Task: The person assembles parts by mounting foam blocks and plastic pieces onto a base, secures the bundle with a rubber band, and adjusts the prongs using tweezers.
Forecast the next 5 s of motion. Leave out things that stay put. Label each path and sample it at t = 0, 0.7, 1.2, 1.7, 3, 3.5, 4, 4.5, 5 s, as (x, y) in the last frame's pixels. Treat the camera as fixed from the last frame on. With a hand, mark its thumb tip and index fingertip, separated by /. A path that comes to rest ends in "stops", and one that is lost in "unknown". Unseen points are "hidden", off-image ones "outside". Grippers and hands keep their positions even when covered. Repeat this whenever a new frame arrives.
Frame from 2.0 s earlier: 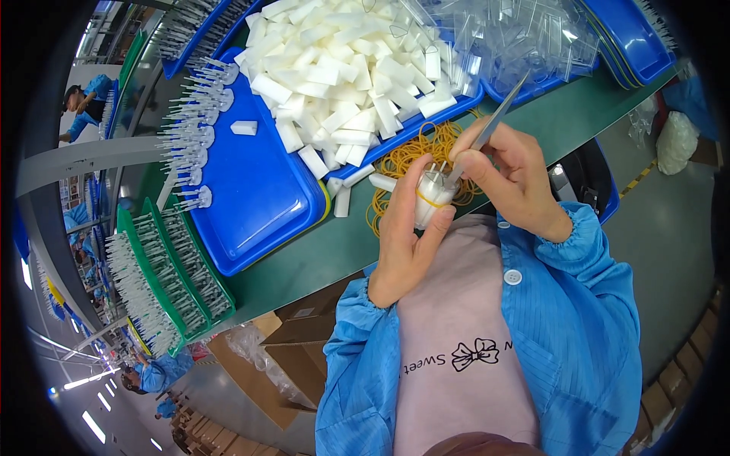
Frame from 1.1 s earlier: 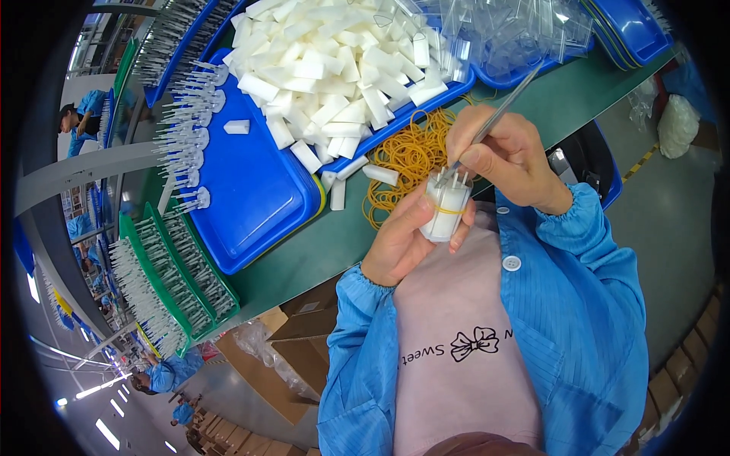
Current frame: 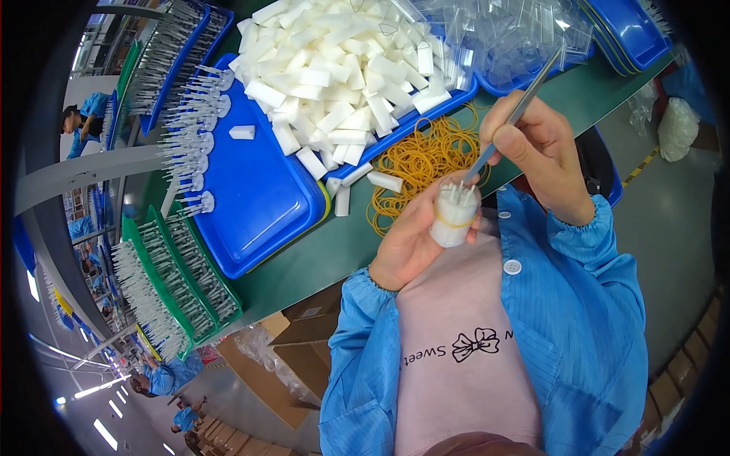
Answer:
rubber-banded foam and plastic assembly: (454, 214) (453, 211) (444, 200) (434, 206) (443, 210) (441, 208) (422, 188) (433, 202) (439, 196)
metal tweezers: (512, 117) (502, 121) (494, 132) (497, 114) (499, 116) (512, 134) (550, 113) stops
left hand: (415, 191)/(473, 173) (426, 184)/(468, 172) (444, 203)/(445, 163) (407, 188)/(446, 163) (399, 175)/(460, 171) (398, 171)/(457, 176) (442, 214)/(408, 143) (462, 242)/(397, 150) (481, 235)/(413, 149)
right hand: (500, 136)/(487, 133) (491, 139)/(483, 147) (473, 166)/(469, 163) (490, 125)/(477, 132) (484, 142)/(472, 148) (477, 162)/(470, 155) (566, 111)/(553, 89) (497, 202)/(466, 138) (455, 226)/(445, 164)

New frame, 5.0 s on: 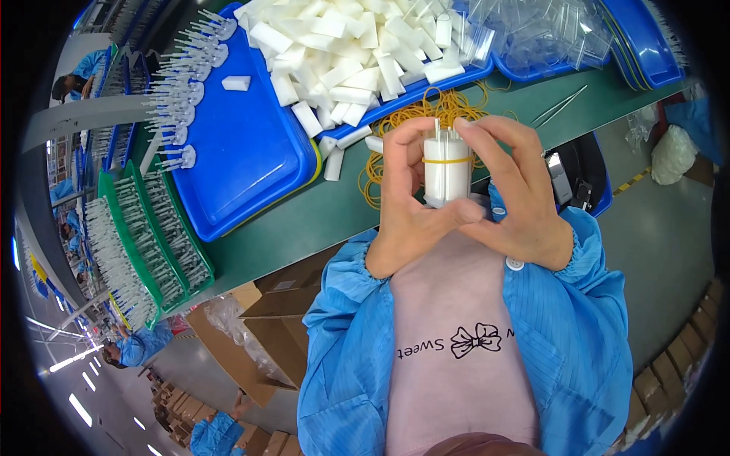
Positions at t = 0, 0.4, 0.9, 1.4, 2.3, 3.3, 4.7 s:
rubber-banded foam and plastic assembly: (447, 166) (451, 163) (451, 156) (449, 159) (445, 163) (171, 97) hidden
left hand: (489, 213)/(422, 116) (435, 164)/(428, 112) (425, 144)/(461, 127) (431, 155)/(453, 125) (435, 160)/(433, 116) (166, 114)/(144, 92) (231, 91)/(231, 70)
right hand: (458, 202)/(462, 131) (464, 192)/(462, 129) (464, 195)/(462, 117) (465, 195)/(462, 119) (457, 194)/(453, 124) (486, 193)/(475, 129) (488, 216)/(474, 173)

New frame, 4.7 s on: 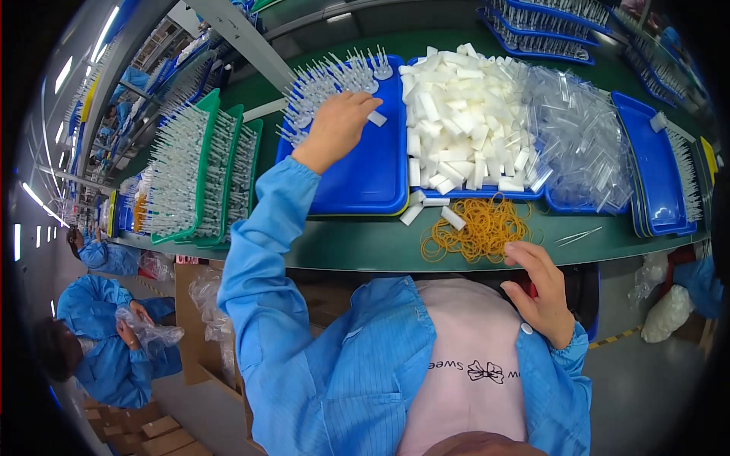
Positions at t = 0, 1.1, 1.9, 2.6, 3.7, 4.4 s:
round plastic base with prongs: (292, 137) (287, 131) (475, 263) (465, 258) (459, 235) (473, 237)
white foam block: (376, 117) (499, 269) (521, 223) (510, 239) (475, 229) (493, 234)
left hand: (367, 119)/(377, 105) (299, 143)/(290, 131) (467, 280)/(475, 273) (461, 277)/(466, 231) (454, 248)/(453, 228) (469, 249)/(472, 230)
right hand: (506, 288)/(510, 252) (507, 273)/(507, 262) (532, 216)/(527, 208) (523, 230)/(522, 227) (522, 185)/(517, 177) (522, 190)/(514, 189)

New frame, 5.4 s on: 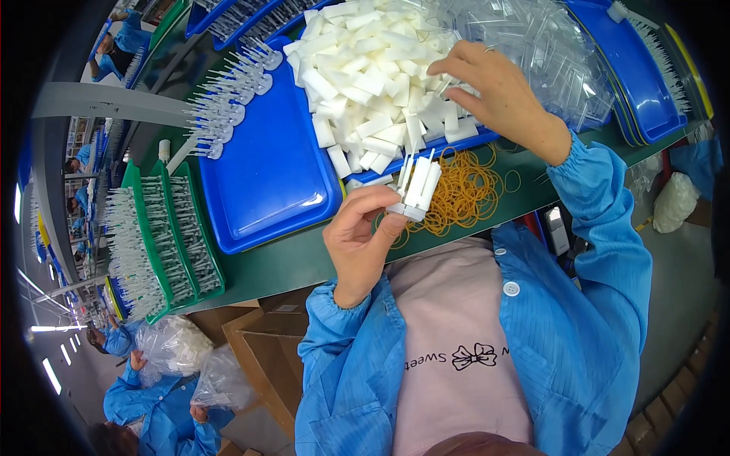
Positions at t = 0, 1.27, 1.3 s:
round plastic base with prongs: (407, 205) (429, 202) (429, 201)
white foam block: (430, 187) (450, 195) (451, 195)
white foam block: (417, 182) (441, 190) (441, 190)
left hand: (403, 218)/(393, 196) (423, 218)/(431, 207) (422, 220)/(430, 210)
right hand: (453, 95)/(442, 75) (447, 144)/(427, 128) (451, 144)/(429, 130)

